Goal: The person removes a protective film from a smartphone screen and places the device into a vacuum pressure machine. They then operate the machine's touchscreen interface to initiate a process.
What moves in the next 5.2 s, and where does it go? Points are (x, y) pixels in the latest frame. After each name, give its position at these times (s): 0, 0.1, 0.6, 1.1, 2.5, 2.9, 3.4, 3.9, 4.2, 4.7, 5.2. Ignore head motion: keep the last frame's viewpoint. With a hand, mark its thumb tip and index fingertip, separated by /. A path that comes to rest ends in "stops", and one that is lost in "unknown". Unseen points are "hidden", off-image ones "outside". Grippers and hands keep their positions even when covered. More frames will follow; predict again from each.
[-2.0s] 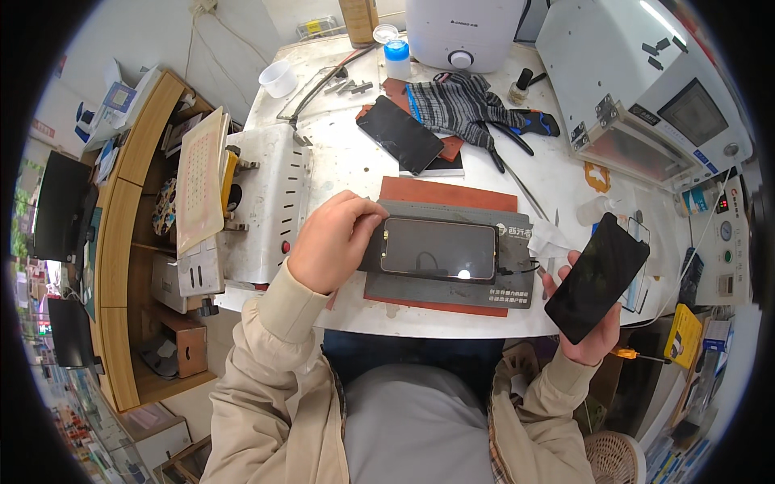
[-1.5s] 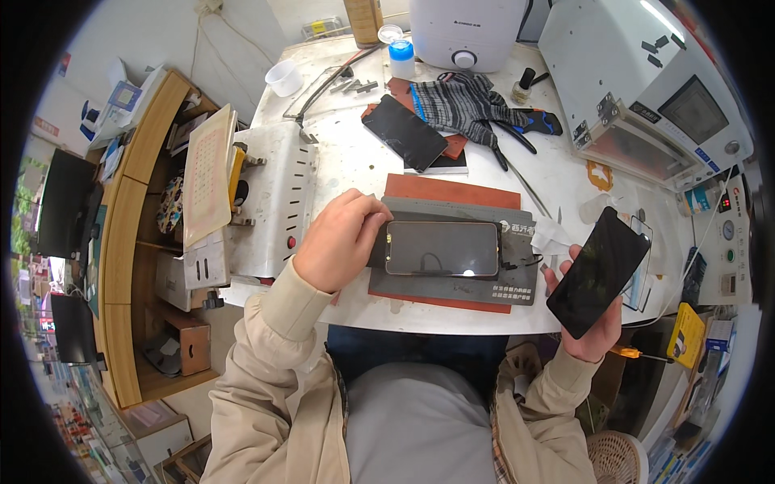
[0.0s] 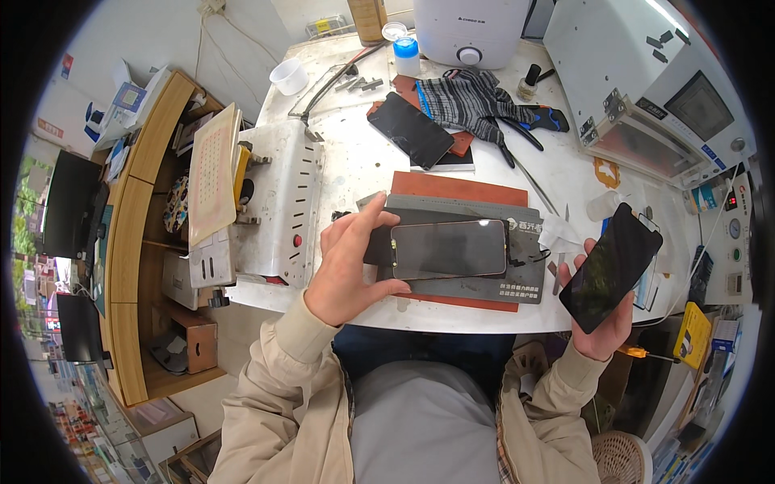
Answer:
clear phone cover glass with black frame: (449, 249) (450, 250) (447, 253) (442, 243) (433, 244) (435, 247) (428, 252) (432, 256) (437, 258) stops
black phone display panel: (610, 269) (610, 268) (611, 266) (614, 256) (451, 232) (460, 225) (507, 176) (447, 241) (438, 247) stops
left hand: (400, 290)/(385, 197) (400, 289)/(385, 197) (400, 289)/(380, 196) (406, 288)/(387, 193) (387, 286)/(388, 195) (394, 289)/(392, 196) (385, 291)/(387, 200) (389, 292)/(394, 200) (392, 297)/(396, 204) stops

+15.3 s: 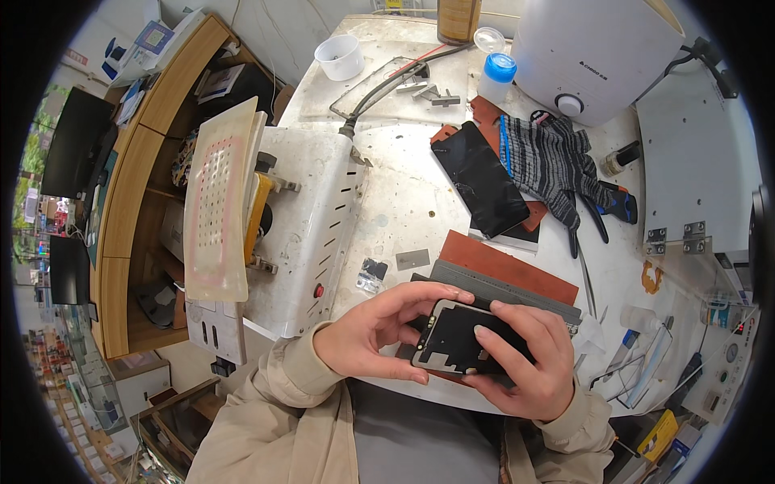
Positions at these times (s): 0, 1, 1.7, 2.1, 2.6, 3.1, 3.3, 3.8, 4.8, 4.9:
clear phone cover glass with black frame: (477, 341) (477, 342) (478, 342) (480, 344) (478, 361) (470, 397) (462, 405) (445, 419) (416, 423) (417, 421)
black phone display panel: hidden (478, 342) (479, 342) (481, 343) (480, 362) (471, 401) (464, 410) (445, 427) (419, 423) (420, 421)
left hand: (424, 387)/(456, 294) (425, 387)/(455, 296) (423, 387)/(456, 296) (422, 386)/(458, 291) (447, 415)/(488, 300) (439, 439)/(489, 361) (432, 448)/(482, 376) (414, 457)/(458, 394) (384, 462)/(414, 362) (385, 462)/(413, 359)

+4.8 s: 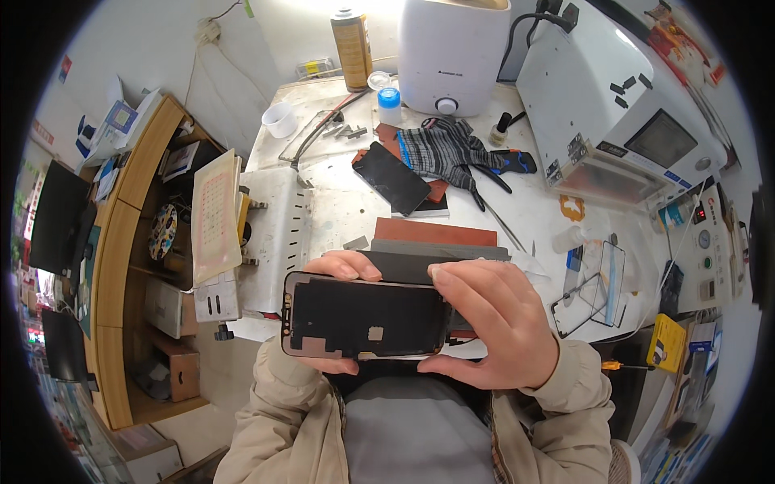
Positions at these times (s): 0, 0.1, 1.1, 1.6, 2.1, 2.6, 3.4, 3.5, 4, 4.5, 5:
clear phone cover glass with black frame: (364, 317) (365, 317) (361, 307) (360, 307) (361, 308) (360, 310) (356, 341) (356, 344) (358, 323) stops
black phone display panel: (367, 317) (368, 317) (363, 307) (363, 307) (363, 309) (362, 310) (359, 341) (358, 344) (361, 323) stops
left hand: (358, 378)/(351, 272) (359, 379)/(350, 271) (348, 369)/(344, 260) (343, 375)/(340, 261) (341, 378)/(337, 259) (341, 382)/(335, 261) (343, 403)/(321, 305) (342, 405)/(321, 308) (334, 401)/(324, 271) (334, 403)/(318, 256) (333, 403)/(319, 255)
right hand: (436, 365)/(437, 278) (437, 361)/(436, 278) (434, 356)/(440, 276) (433, 359)/(440, 278) (437, 361)/(439, 277) (436, 362)/(439, 277) (428, 377)/(445, 316) (428, 380)/(445, 320) (433, 373)/(448, 291) (449, 373)/(449, 286) (451, 376)/(449, 286)

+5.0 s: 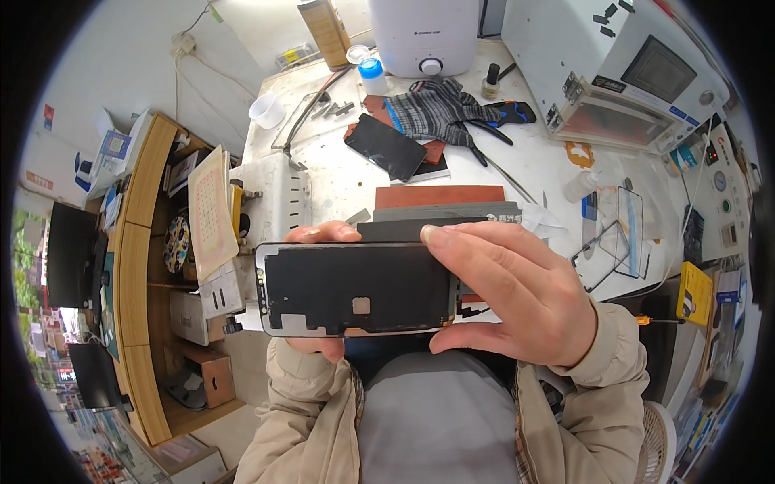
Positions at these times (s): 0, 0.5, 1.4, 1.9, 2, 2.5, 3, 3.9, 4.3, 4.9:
clear phone cover glass with black frame: (355, 289) (354, 288) (354, 295) (359, 286) (361, 284) (364, 284) (367, 280) (360, 283) (366, 284) (367, 280)
black phone display panel: (357, 289) (356, 288) (357, 295) (361, 286) (362, 284) (365, 285) stops
left hand: (339, 384)/(305, 229) (338, 380)/(303, 227) (341, 383)/(294, 238) (307, 360)/(308, 227) (314, 349)/(302, 224) (312, 358)/(312, 226) (359, 348)/(351, 217) (348, 334)/(348, 220) (331, 321)/(343, 218) (327, 317)/(337, 216)
right hand: (464, 344)/(440, 240) (466, 343)/(437, 241) (451, 347)/(437, 251) (449, 357)/(430, 247) (450, 357)/(429, 246) (447, 353)/(431, 244) (447, 346)/(444, 239) (440, 351)/(431, 248) (430, 375)/(428, 247) (487, 315)/(497, 206)

